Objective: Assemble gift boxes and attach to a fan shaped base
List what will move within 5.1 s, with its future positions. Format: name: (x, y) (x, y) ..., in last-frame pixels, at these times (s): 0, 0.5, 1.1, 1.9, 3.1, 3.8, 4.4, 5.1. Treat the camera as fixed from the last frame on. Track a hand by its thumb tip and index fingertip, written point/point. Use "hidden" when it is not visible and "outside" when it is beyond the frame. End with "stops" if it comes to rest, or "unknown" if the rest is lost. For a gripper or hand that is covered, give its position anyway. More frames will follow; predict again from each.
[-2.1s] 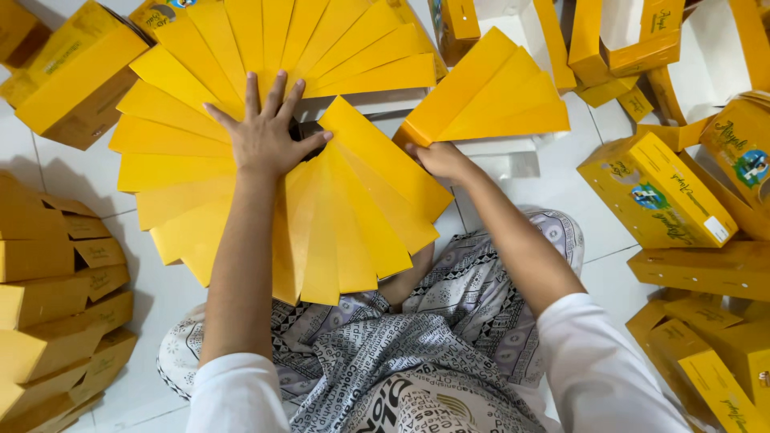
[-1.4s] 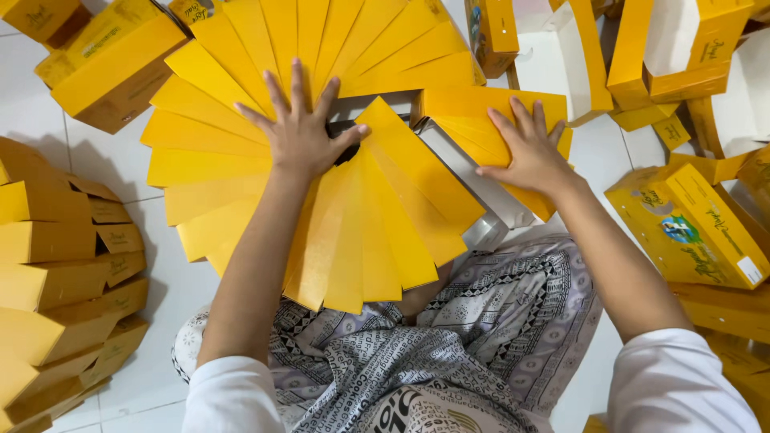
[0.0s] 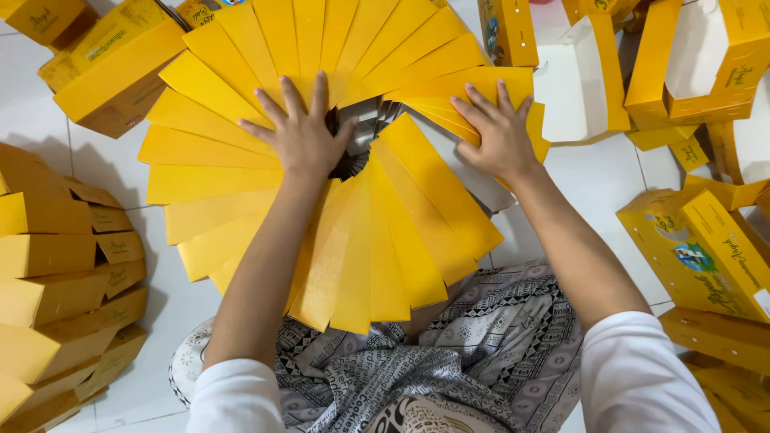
fan-shaped ring of nested yellow boxes: (331, 150) (325, 147) (328, 152) (334, 149) (341, 160) (340, 146) (355, 150) (369, 154)
small bunch of nested yellow boxes: (475, 118) (446, 111) (447, 123) hidden hidden hidden hidden hidden
left hand: (355, 126)/(321, 81) (344, 126)/(325, 76) (381, 155)/(372, 100) (400, 148)/(387, 101) (408, 177)/(403, 118) (268, 119)/(230, 82) (370, 188)/(353, 112) (419, 169)/(393, 120)
right hand: (464, 148)/(454, 106) (425, 139)/(407, 111) (400, 164)/(408, 120) (368, 327)/(351, 280) (169, 173)/(145, 156) (239, 40)/(242, 9) outside (410, 123)/(387, 105)

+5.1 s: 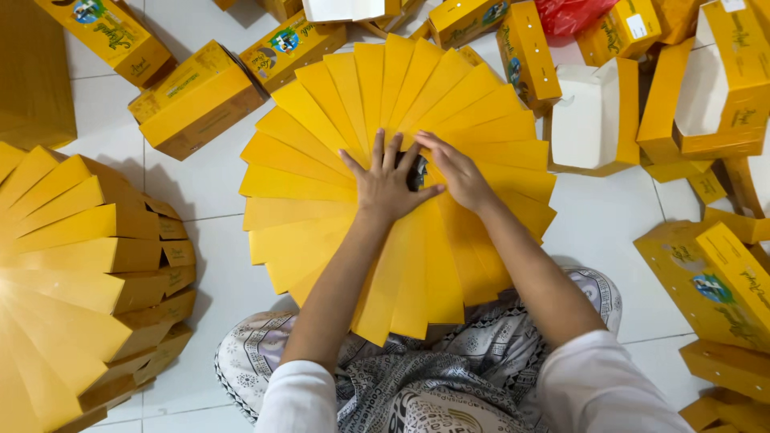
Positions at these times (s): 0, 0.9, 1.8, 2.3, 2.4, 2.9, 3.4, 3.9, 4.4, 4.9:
left hand: (443, 197)/(421, 154) (445, 193)/(435, 155) (444, 195)/(436, 157) (450, 194)/(441, 156) (447, 194)/(438, 157) (445, 191)/(436, 154) (445, 196)/(437, 158) (442, 196)/(438, 161) (439, 197)/(432, 161) (442, 189)/(433, 150)
right hand: (436, 158)/(417, 142) (589, 243)/(610, 229) (345, 278)/(329, 271) (289, 378)/(273, 345) (300, 345)/(292, 301) (342, 413)/(341, 405) (335, 382)/(328, 343) (650, 148)/(630, 130) (609, 106)/(606, 100) (540, 261)/(521, 252)

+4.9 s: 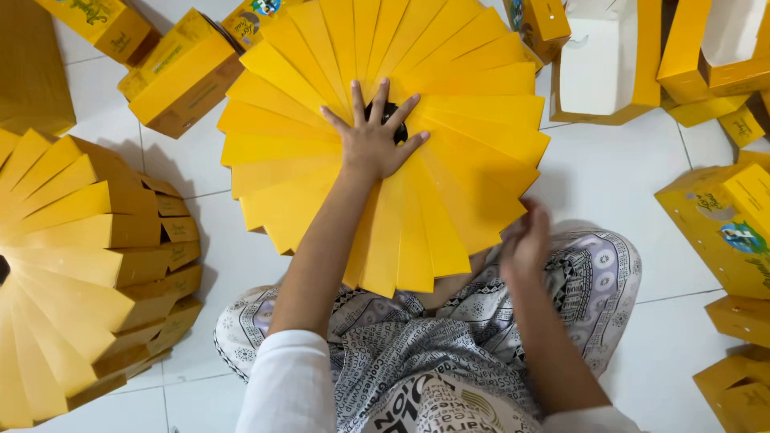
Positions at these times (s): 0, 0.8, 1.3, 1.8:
fan-shaped ring of nested yellow boxes: (383, 130) (379, 131) (370, 119) (359, 108)
left hand: (429, 143)/(419, 102) (426, 143)/(419, 103) (416, 126)/(409, 91) (403, 111)/(399, 81)
right hand: (540, 214)/(521, 207) (492, 253)/(459, 241) (456, 252)/(440, 251) (440, 214)/(418, 207)

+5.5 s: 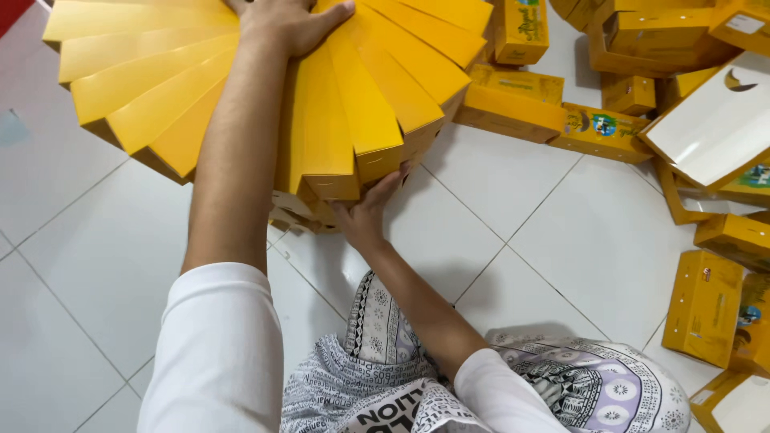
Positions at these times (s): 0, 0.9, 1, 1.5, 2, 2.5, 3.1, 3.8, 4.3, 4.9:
open yellow gift box with white inside: outside outside outside outside outside outside (745, 425) (723, 403) (733, 417) (714, 420)
right hand: (327, 209)/(401, 183) (410, 237)/(448, 217) (441, 234)/(485, 220) outside outside outside (729, 399)/(718, 396) outside outside outside

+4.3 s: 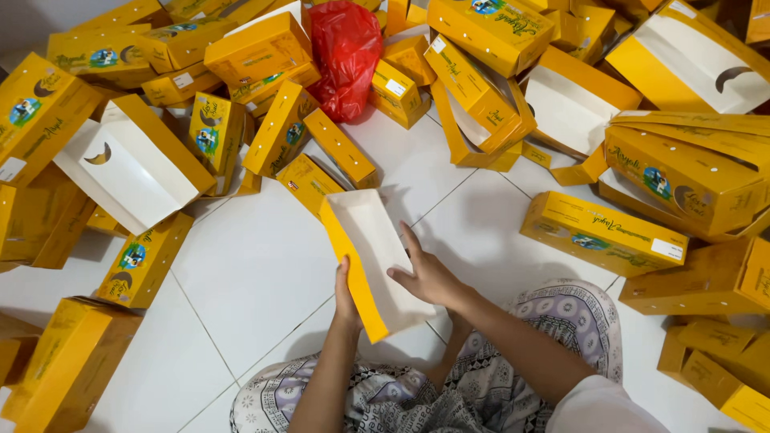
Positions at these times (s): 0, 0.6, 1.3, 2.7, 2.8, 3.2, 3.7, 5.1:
open yellow gift box with white inside: (375, 262) (399, 248) (387, 263) (390, 246) (390, 246) (388, 276) (380, 279) (398, 254)
yellow gift box with hinged lid: (476, 90) (476, 90) (444, 176) (353, 261) (340, 262) (416, 190) (427, 196) (404, 242)
yellow gift box with crescent window: hidden hidden hidden (417, 222) (417, 222) (417, 222) (417, 222) (463, 199)
left hand: (346, 258)/(369, 255) (365, 289)/(352, 259) (360, 311)/(351, 278) (336, 259)/(352, 255) (310, 260)/(331, 253) (374, 288)/(346, 278) (369, 287)/(372, 266) (380, 279)/(350, 259)
right hand: (395, 276)/(401, 235) (422, 195)/(428, 166) (473, 222)/(496, 191) (394, 306)/(385, 249) (402, 337)/(372, 295) (426, 258)/(408, 253) (406, 272)/(390, 274) (449, 216)/(451, 205)

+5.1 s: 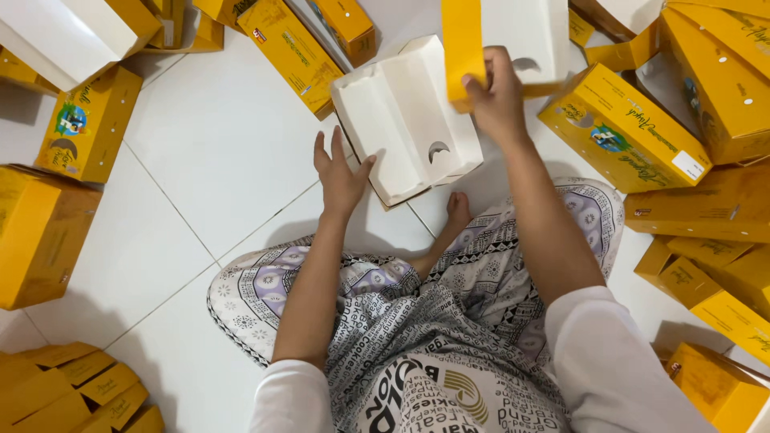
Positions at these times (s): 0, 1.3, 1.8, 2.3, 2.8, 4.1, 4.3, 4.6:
open yellow gift box with white inside: (407, 123) (407, 123) (396, 160) (417, 137) (505, 145) (593, 84) stops
yellow gift box with hinged lid: (407, 118) (407, 118) (413, 121) (419, 124) (449, 124) (597, 80) stops
yellow gift box with crescent window: (505, 48) (394, 63) (419, 81) (420, 124) (475, 127) (590, 78) stops
yellow printed gift box with white label: (626, 132) (626, 132) (626, 132) (626, 132) (660, 137) (690, 96) (763, 90) (763, 90)
left hand: (373, 163)/(338, 136) (366, 154)/(347, 161) (378, 184)/(360, 165) (383, 187)/(357, 172) (507, 171)/(519, 127) (629, 148)/(587, 142) (678, 137)/(670, 135) outside
right hand: (467, 87)/(472, 72) (387, 161)/(378, 151) (389, 161)/(386, 148) (412, 224)/(389, 191) (586, 136)/(592, 92) outside outside outside

